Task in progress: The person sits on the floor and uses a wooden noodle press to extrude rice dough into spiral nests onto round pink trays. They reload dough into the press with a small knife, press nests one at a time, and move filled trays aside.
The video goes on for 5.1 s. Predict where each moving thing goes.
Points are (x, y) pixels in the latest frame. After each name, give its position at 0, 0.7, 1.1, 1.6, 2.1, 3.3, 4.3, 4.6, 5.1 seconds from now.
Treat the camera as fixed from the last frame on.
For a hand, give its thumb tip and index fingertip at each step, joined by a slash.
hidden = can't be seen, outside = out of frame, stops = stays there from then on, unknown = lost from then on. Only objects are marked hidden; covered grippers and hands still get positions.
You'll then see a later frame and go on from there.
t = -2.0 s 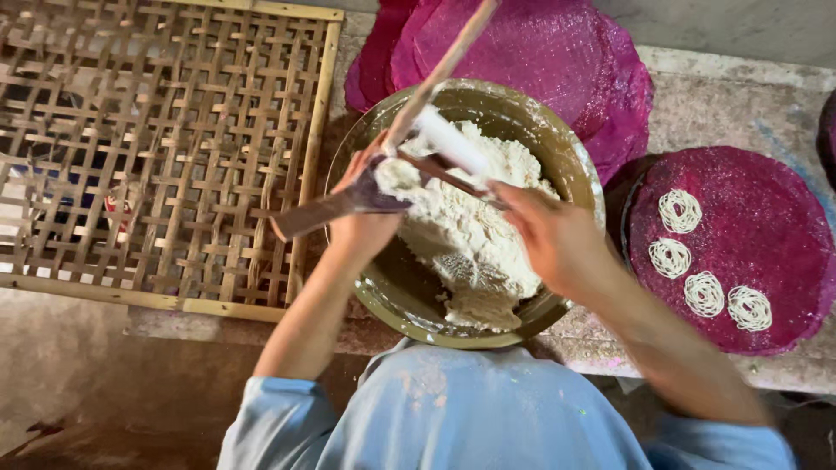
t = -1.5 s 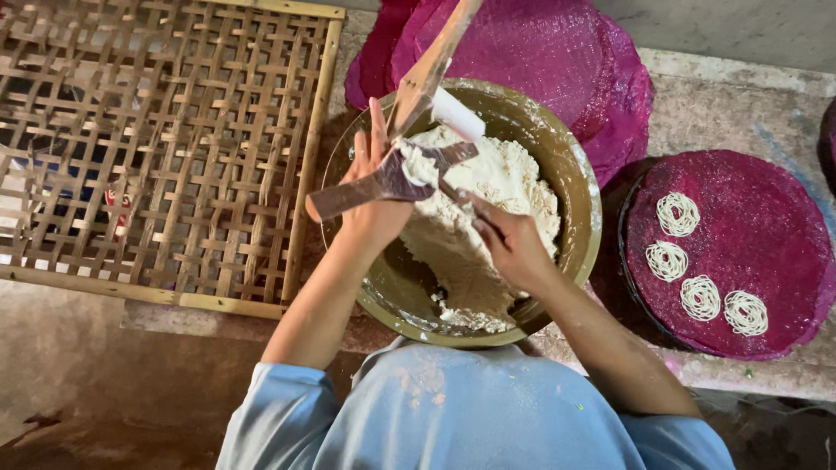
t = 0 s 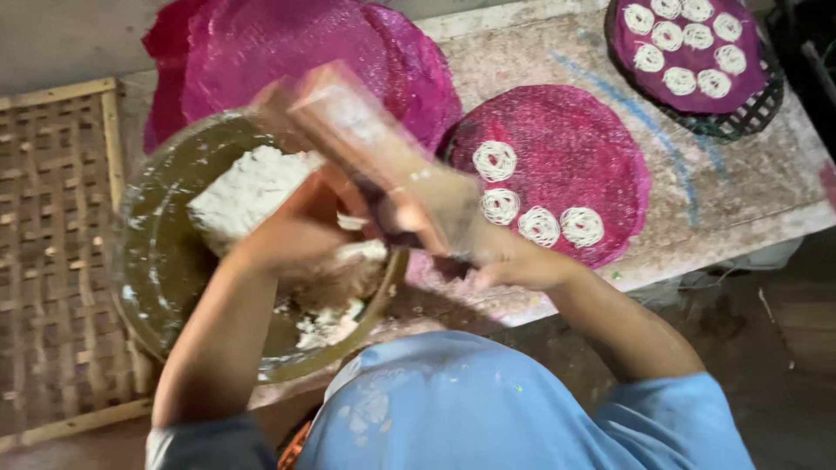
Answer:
wooden noodle press: (385, 176) (761, 127) (653, 115) (570, 150) (539, 93) (553, 95) (633, 114) (625, 112) (636, 111)
round dark pink mesh sheet: (551, 176) (558, 175) (552, 161) (573, 149) stops
round woven bamboo tray: hidden (562, 183) (553, 169) (562, 161) stops
left hand: (373, 240)/(379, 185) (485, 154)/(485, 137) (506, 218)/(482, 208) (478, 88)/(524, 67) (459, 41)/(480, 41) (477, 96)/(488, 107) (544, 58)/(568, 72) (535, 55)/(560, 68) (580, 90)/(596, 113)
right hand: (483, 285)/(439, 245) (776, 206)/(714, 168) (672, 178)/(630, 163) (645, 163)/(589, 204) (588, 111)/(586, 152) (594, 104)/(585, 126) (678, 129)/(685, 165) (669, 125)/(669, 163) (686, 126)/(685, 154)

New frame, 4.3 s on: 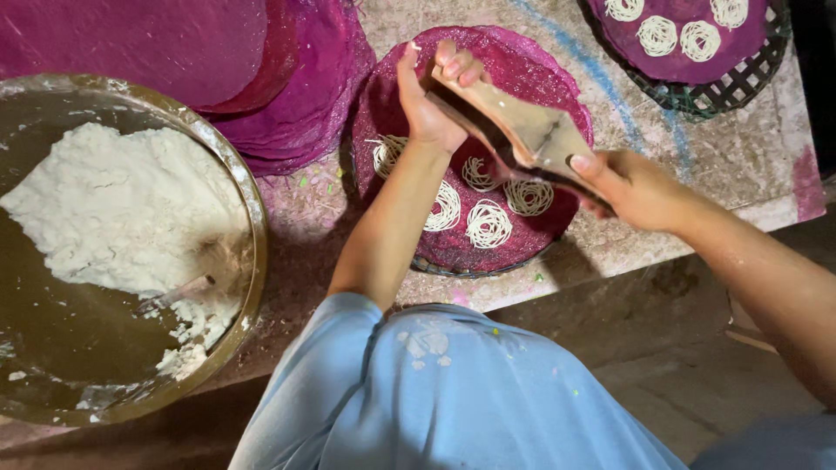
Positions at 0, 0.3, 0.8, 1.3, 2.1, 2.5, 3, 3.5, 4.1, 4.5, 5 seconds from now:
wooden noodle press: (522, 134) (511, 132) (534, 124) (542, 103) (460, 69) (470, 60) (482, 59) (532, 93) (552, 59) (562, 60) (581, 50)
left hand: (405, 40)/(438, 65) (392, 33)/(427, 58) (472, 81)/(498, 109) (458, 107)/(455, 75) outside/(365, 6) outside (405, 50)/(436, 66) outside outside outside (517, 22)/(532, 58)
right hand: (576, 161)/(585, 202) (561, 158)/(564, 200) (588, 156)/(588, 188) (589, 137)/(574, 167) (511, 86)/(519, 119) (528, 75)/(533, 102) (529, 83)/(537, 112) (587, 107)/(577, 153) (603, 69)/(600, 90) (614, 66)/(614, 79) (632, 66)/(623, 101)

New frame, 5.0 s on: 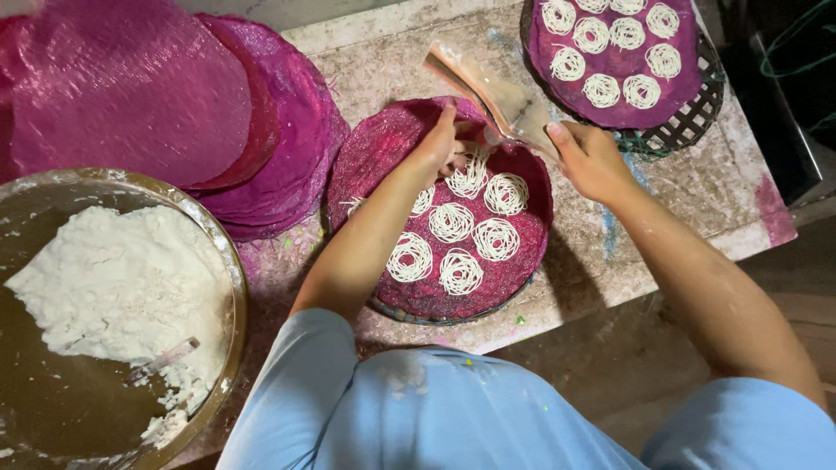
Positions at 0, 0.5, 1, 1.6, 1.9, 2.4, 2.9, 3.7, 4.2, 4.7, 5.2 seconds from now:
wooden noodle press: (509, 115) (484, 147) outside outside outside outside outside outside outside outside outside
small knife: (167, 358) (167, 358) (167, 358) (170, 356) (171, 355) (212, 395) (182, 424) (225, 385) (167, 357) (127, 336) (136, 327)
left hand: (454, 95)/(478, 122) (440, 197)/(448, 150) outside outside outside outside outside outside outside outside outside
right hand: (553, 125)/(555, 154) (531, 212)/(555, 207) outside outside (75, 405)/(43, 378) outside/(73, 465) outside outside outside outside outside

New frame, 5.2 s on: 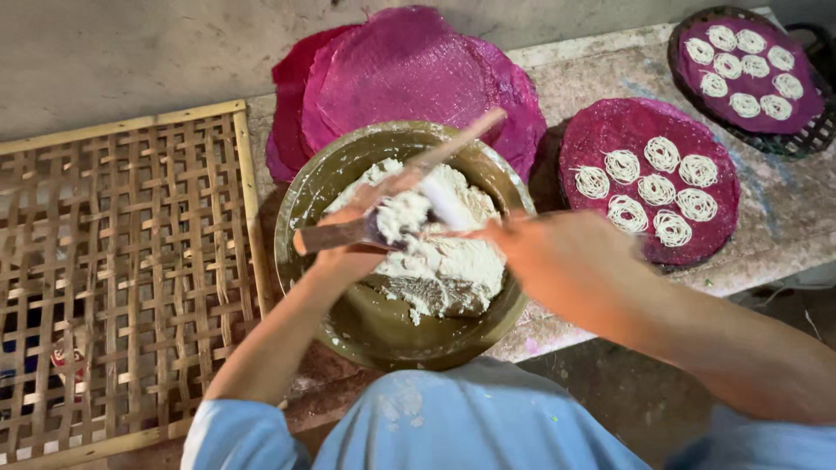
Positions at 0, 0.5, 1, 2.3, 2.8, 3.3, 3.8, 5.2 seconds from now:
wooden noodle press: (392, 215) (372, 188) (402, 216) (359, 145) (478, 233) (455, 301) (754, 205) (757, 167)
small knife: (464, 235) (483, 201) (459, 229) (436, 227) (443, 232) (450, 236) stops
left hand: (409, 234)/(391, 174) (399, 215)/(389, 173) (415, 238)/(409, 190) (371, 166)/(324, 108) (452, 285)/(460, 256) (473, 327)/(478, 301) (665, 180)/(683, 130) (696, 121)/(719, 82)
right hand: (525, 248)/(502, 227) (552, 234)/(519, 201) (516, 237)/(491, 223) (458, 252)/(450, 225) (566, 178)/(554, 114) (514, 318)/(509, 289) (800, 316)/(723, 249) (820, 180)/(745, 223)

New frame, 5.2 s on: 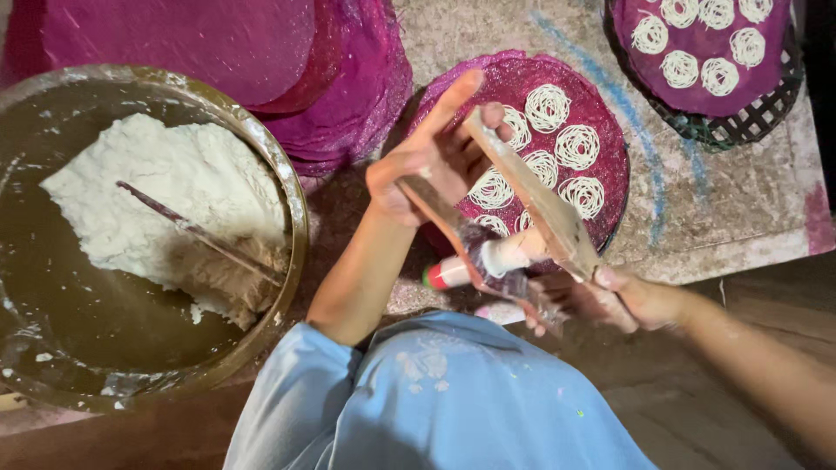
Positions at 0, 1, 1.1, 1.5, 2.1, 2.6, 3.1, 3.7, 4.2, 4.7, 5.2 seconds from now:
wooden noodle press: (516, 235) (479, 177) (488, 178) (505, 163) (500, 163) (485, 91) (492, 94) (513, 81) (597, 100) (691, 172) (489, 214)
white noodle nest: (435, 200) (435, 200) (435, 200) (435, 200) (435, 200) (435, 200) (435, 200) (435, 200) (435, 200) (406, 207) hidden
left hand: (413, 165)/(477, 95) (356, 81)/(383, 80) (367, 86)/(394, 87) (398, 104)/(439, 114) (381, 89)/(436, 54) outside outside/(399, 0) (434, 54)/(467, 90) (445, 210)/(438, 157) (393, 221)/(395, 205) (367, 123)/(438, 94)
right hand: (595, 265)/(524, 287) (537, 203)/(524, 247) (548, 202)/(540, 247) (568, 189)/(541, 213) (574, 185)/(540, 221) (543, 112)/(534, 163) (546, 113)/(542, 164) (570, 103)/(556, 138) (647, 159)/(580, 150) (710, 262)/(651, 198) (561, 226)/(524, 254)

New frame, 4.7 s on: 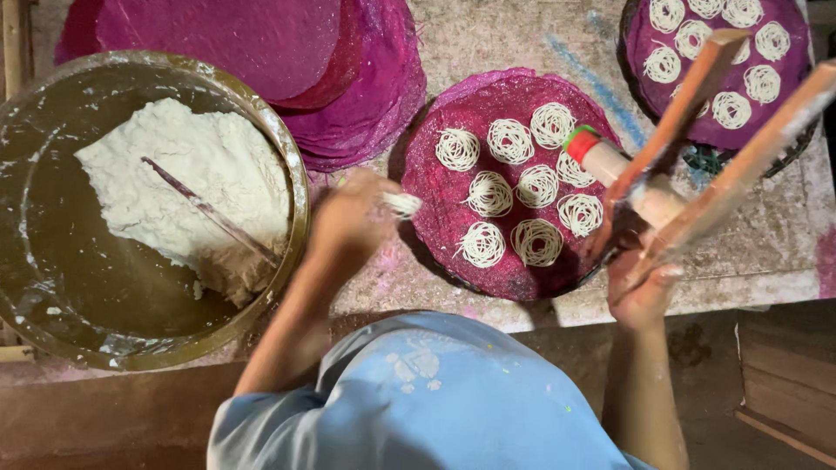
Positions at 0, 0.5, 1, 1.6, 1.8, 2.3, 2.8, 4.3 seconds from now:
wooden noodle press: (673, 189) (463, 216) (432, 177) (455, 157) (453, 148) (477, 131) (708, 223) (701, 274)
left hand: (383, 214)/(387, 199) (357, 114)/(426, 93) (328, 94)/(360, 116) (353, 82)/(382, 98) (354, 75)/(398, 84) (404, 166)/(406, 139) (381, 206)/(381, 179) (429, 147)/(414, 138)
right hand: (679, 276)/(632, 212) (541, 231)/(507, 258) (489, 205)/(504, 242) (512, 184)/(527, 217) (510, 178)/(521, 213) (522, 171)/(517, 189) (664, 278)/(672, 284) (626, 172)/(637, 171)

